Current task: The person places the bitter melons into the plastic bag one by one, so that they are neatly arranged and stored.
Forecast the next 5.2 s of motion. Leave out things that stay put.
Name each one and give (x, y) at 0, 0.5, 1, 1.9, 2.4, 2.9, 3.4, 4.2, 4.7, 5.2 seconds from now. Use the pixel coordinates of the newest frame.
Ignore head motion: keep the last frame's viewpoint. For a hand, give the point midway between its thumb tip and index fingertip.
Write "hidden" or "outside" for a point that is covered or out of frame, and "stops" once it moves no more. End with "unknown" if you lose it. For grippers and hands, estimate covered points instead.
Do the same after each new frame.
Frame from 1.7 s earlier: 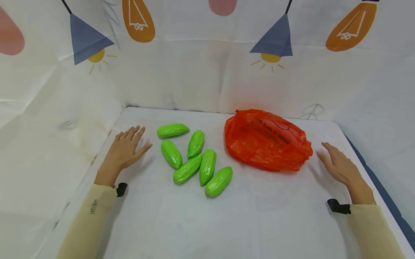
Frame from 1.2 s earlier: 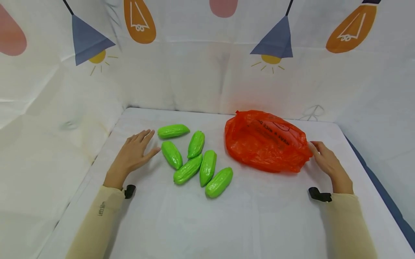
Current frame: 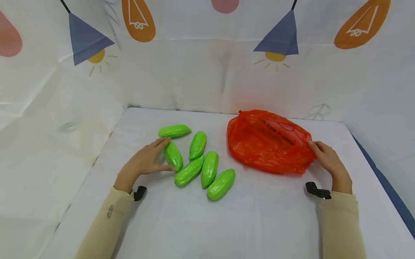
green bitter melon: (173, 155) (174, 156) (174, 155) (202, 152) (231, 146) (239, 148) (253, 138) (264, 140) (258, 141) (256, 142)
left hand: (171, 155) (173, 157) (173, 155) (203, 154) (234, 147) (241, 149) (259, 139) (271, 141) (263, 143) (260, 145)

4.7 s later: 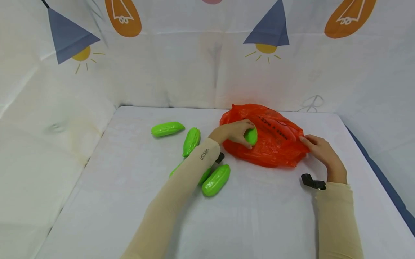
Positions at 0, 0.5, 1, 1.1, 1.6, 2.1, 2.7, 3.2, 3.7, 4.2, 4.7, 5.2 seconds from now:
left hand: (256, 137) (253, 139) (253, 140) (254, 140) (253, 141) (244, 142) (205, 146) (193, 154) (190, 146) (189, 143) (188, 142) (185, 144)

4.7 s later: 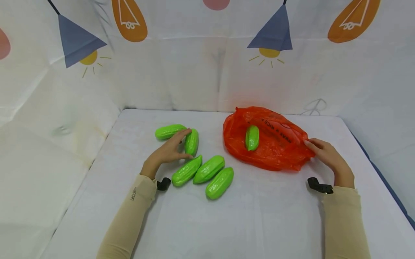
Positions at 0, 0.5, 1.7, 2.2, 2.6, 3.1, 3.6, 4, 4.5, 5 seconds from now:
green bitter melon: (192, 142) (190, 144) (201, 146) (207, 151) (208, 153) (209, 152) (210, 152) (218, 153) (237, 145) (258, 141)
left hand: (192, 145) (189, 146) (201, 148) (206, 153) (207, 155) (208, 154) (208, 154) (218, 155) (237, 147) (260, 142)

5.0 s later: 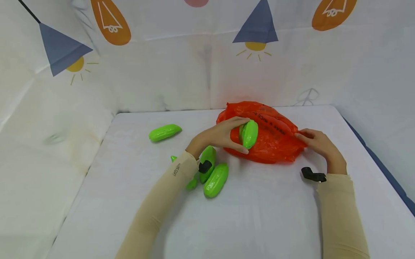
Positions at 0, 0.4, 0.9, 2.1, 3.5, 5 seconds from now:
green bitter melon: (250, 135) (260, 133) (265, 130) (258, 134) stops
left hand: (251, 136) (262, 133) (267, 130) (259, 135) (252, 135) (219, 156)

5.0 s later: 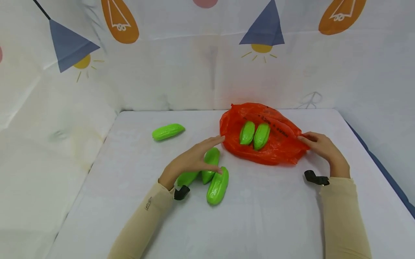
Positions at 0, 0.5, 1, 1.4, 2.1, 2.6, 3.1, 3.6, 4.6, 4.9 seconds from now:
green bitter melon: (218, 186) (218, 186) (218, 186) (220, 182) (223, 179) (225, 173) (236, 173) (244, 156) (256, 143) (261, 142)
left hand: (224, 156) (213, 155) (222, 175) (223, 176) (225, 180) (226, 174) (238, 174) (246, 156) (259, 141) (265, 140)

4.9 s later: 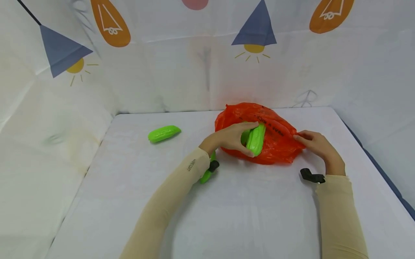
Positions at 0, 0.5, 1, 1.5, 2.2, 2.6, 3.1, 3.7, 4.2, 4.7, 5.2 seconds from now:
green bitter melon: (255, 141) (258, 140) (265, 136) (270, 140) (264, 140) stops
left hand: (259, 139) (263, 140) (269, 135) (276, 139) (270, 140) (270, 140) (269, 138) (251, 141) (227, 149) (212, 158) (209, 163)

